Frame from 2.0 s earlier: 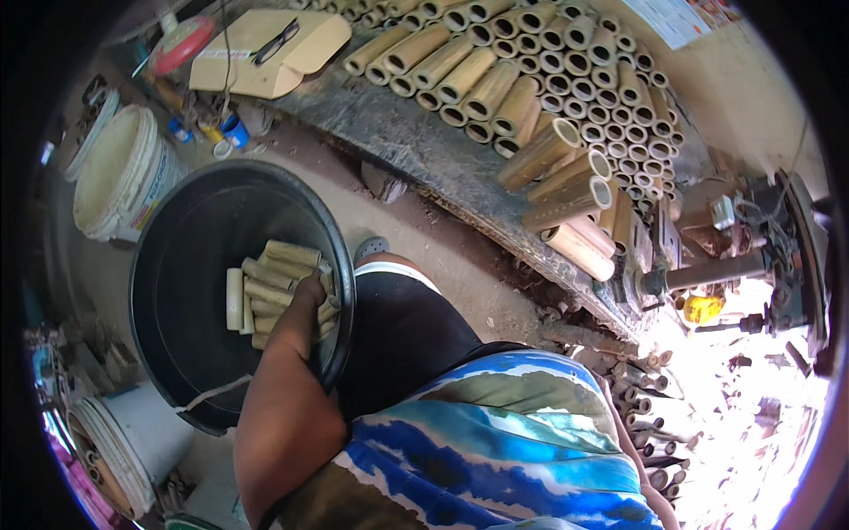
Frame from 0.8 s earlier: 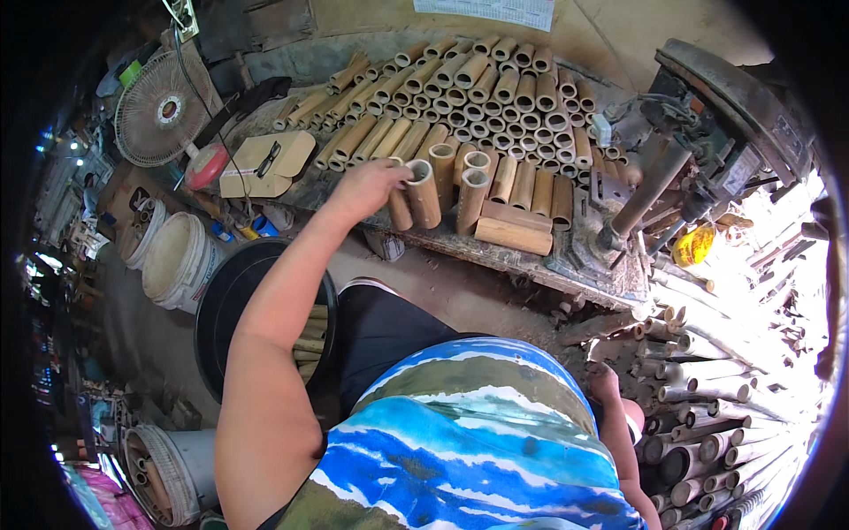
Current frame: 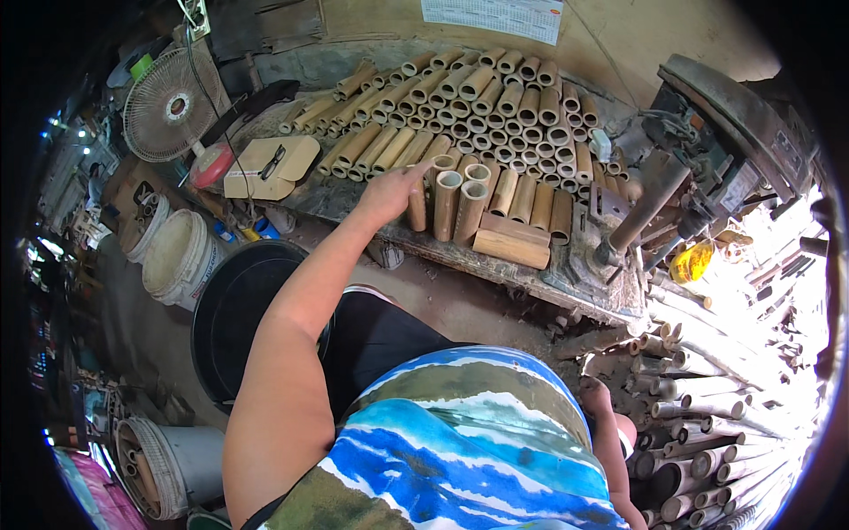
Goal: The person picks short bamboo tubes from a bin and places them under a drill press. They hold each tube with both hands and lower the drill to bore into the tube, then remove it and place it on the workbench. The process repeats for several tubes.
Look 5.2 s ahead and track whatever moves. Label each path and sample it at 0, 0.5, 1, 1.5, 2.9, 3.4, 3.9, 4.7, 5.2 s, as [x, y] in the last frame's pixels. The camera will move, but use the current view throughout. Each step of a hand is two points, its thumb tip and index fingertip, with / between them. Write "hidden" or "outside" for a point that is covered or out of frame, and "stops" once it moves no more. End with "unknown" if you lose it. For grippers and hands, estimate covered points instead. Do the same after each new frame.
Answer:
short bamboo tube: [417, 204] [414, 190] [421, 168] stops
short bamboo tube: hidden hidden hidden hidden [315, 203] [419, 203] [420, 195] stops
left hand: [414, 190]/[429, 162] [415, 168]/[422, 142] [368, 180]/[360, 156] [313, 373]/[309, 366] [308, 196]/[301, 178] [426, 189]/[423, 170] [326, 213]/[311, 199] [294, 379]/[284, 381] [274, 366]/[284, 379]

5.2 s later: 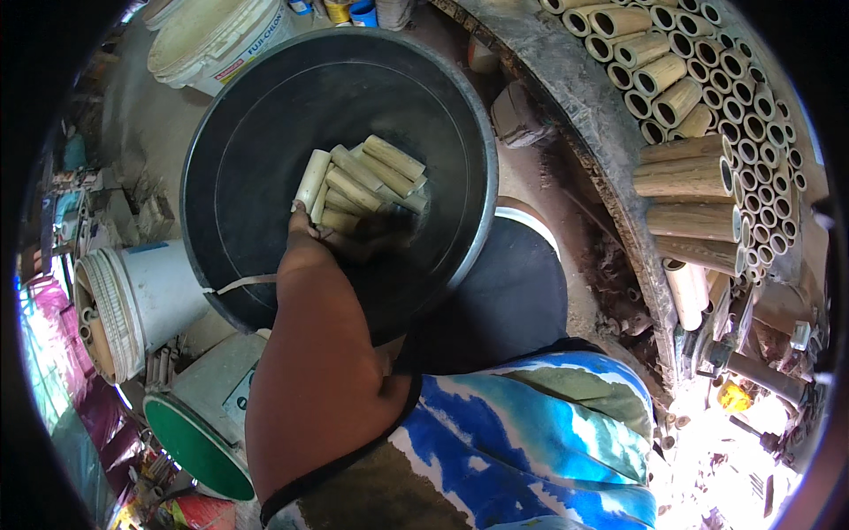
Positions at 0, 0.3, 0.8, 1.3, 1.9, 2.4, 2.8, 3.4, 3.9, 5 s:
short bamboo tube: hidden hidden [312, 157] [581, 82] [664, 146] [666, 145] [672, 149] stops
short bamboo tube: [310, 182] [314, 178] [277, 154] outside [688, 102] [691, 104] [696, 109] stops
short bamboo tube: hidden hidden hidden hidden hidden hidden hidden hidden [352, 163] [697, 391]
left hand: [298, 194]/[304, 209] [300, 193]/[312, 205] [309, 145]/[286, 139] [536, 76]/[544, 28] [647, 126]/[664, 107] [645, 128]/[680, 122] [524, 32]/[520, 9] [372, 210]/[380, 195] [355, 181]/[347, 171] [697, 386]/[703, 380]
right hand: [619, 400]/[622, 398] [622, 398]/[624, 395] [605, 394]/[607, 394] [594, 398]/[596, 397] [594, 399]/[594, 399] [593, 398]/[593, 399] [596, 400]/[594, 400] [607, 405]/[608, 404] [596, 397]/[600, 394] [677, 396]/[705, 392]

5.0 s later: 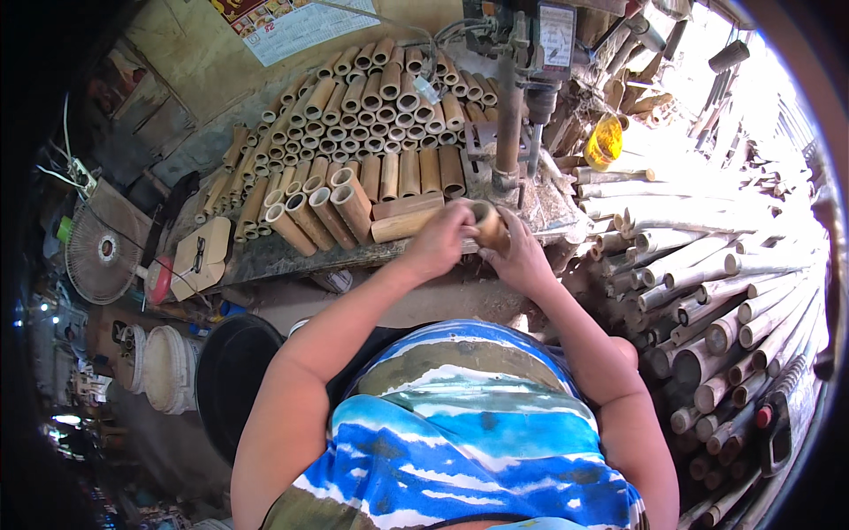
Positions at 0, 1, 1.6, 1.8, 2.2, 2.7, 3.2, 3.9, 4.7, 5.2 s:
short bamboo tube: [487, 227] [534, 189] [524, 169] [530, 167] [541, 172] [530, 177] [527, 165] [532, 174] [539, 164] [521, 166]
left hand: [470, 230]/[462, 223] [551, 196]/[535, 163] [538, 172]/[527, 141] [543, 168]/[532, 139] [550, 174]/[538, 140] [540, 180]/[532, 146] [534, 167]/[526, 139] [539, 181]/[531, 144] [540, 168]/[536, 139] [524, 173]/[522, 140]
right hand: [490, 251]/[504, 211] [541, 200]/[548, 170] [533, 175]/[540, 147] [538, 170]/[546, 146] [545, 175]/[558, 147] [535, 184]/[544, 165] [528, 172]/[541, 152] [531, 184]/[549, 163] [539, 172]/[553, 153] [522, 182]/[540, 155]

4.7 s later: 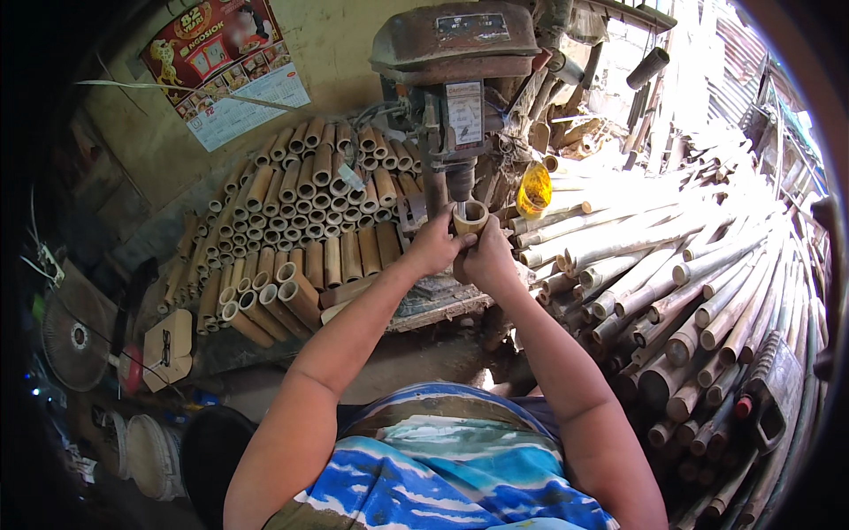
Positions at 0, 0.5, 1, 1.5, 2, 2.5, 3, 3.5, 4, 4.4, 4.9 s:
short bamboo tube: [468, 233] [451, 239] [462, 246] [448, 223] [462, 229] [447, 223] [469, 224] [447, 227] [467, 244] [449, 235] [468, 294]
left hand: [470, 237]/[463, 208] [454, 246]/[448, 212] [464, 250]/[456, 217] [451, 226]/[442, 198] [465, 233]/[455, 206] [452, 225]/[443, 194] [470, 227]/[464, 200] [449, 234]/[443, 203] [469, 252]/[461, 217] [454, 239]/[443, 209] [465, 280]/[451, 267]
right hand: [469, 242]/[480, 220] [453, 255]/[468, 225] [464, 260]/[479, 236] [449, 234]/[463, 213] [466, 244]/[478, 220] [447, 236]/[463, 214] [467, 237]/[484, 214] [446, 245]/[466, 217] [467, 256]/[482, 233] [449, 251]/[466, 223] [477, 327]/[493, 291]

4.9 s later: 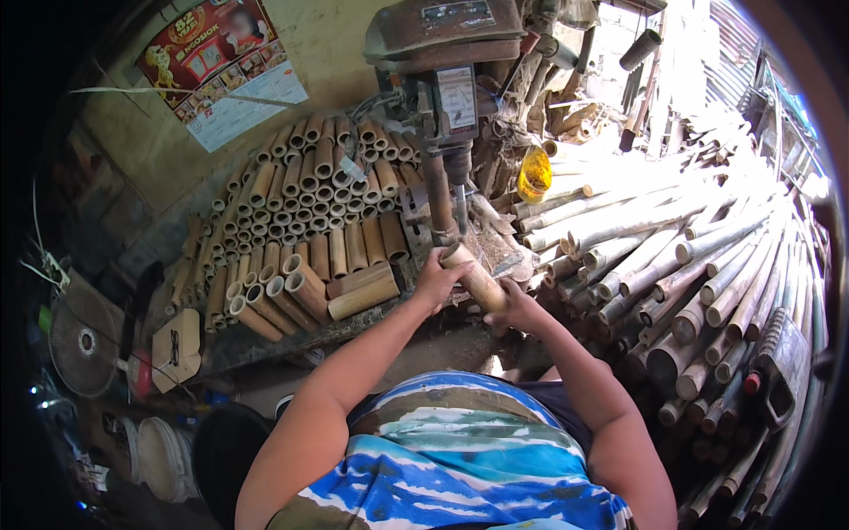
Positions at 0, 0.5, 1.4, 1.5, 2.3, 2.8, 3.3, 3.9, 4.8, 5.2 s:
short bamboo tube: [474, 278] [470, 286] [458, 225] [459, 225] [469, 229] [456, 219] [470, 215] [463, 221] [473, 220] [455, 220]
left hand: [470, 264]/[455, 252] [456, 299]/[447, 288] [459, 225]/[450, 197] [460, 224]/[451, 196] [468, 235]/[459, 205] [455, 225]/[446, 191] [466, 213]/[458, 180] [459, 229]/[454, 191] [466, 228]/[463, 189] [454, 232]/[448, 192]
right hand: [484, 311]/[498, 275] [466, 268]/[476, 252] [452, 224]/[467, 200] [454, 223]/[470, 201] [462, 231]/[479, 205] [449, 221]/[468, 193] [464, 209]/[484, 184] [458, 222]/[476, 191] [467, 218]/[485, 198] [456, 220]/[469, 198]

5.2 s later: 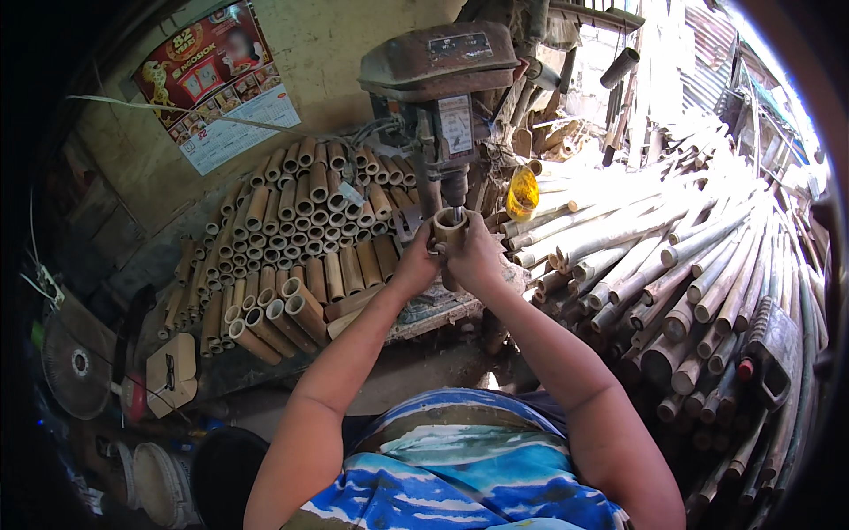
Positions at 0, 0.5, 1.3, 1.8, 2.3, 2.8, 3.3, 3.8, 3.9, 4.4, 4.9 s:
short bamboo tube: [451, 240] [455, 226] [460, 240] [456, 236] [464, 255] [456, 283] [366, 249] [371, 252] stops
short pale bamboo tube: [348, 323] [348, 323] [348, 323] [348, 323] [348, 323] [348, 323] [348, 323] [348, 323] [348, 323] [381, 313] [465, 280]
left hand: [449, 252]/[442, 213] [453, 237]/[446, 204] [459, 251]/[451, 212] [451, 242]/[445, 207] [462, 265]/[455, 226] [459, 304]/[437, 263] [386, 263]/[359, 257] [393, 282]/[369, 266] [391, 309]/[371, 285] [386, 328]/[382, 296] [465, 283]/[453, 256]
right hand: [452, 240]/[463, 219] [446, 222]/[466, 202] [461, 242]/[476, 214] [452, 235]/[471, 210] [461, 259]/[479, 229] [450, 274]/[464, 256] [437, 307]/[444, 290] [506, 336]/[509, 325] [510, 338]/[514, 328] [485, 335]/[491, 319] [447, 278]/[467, 253]

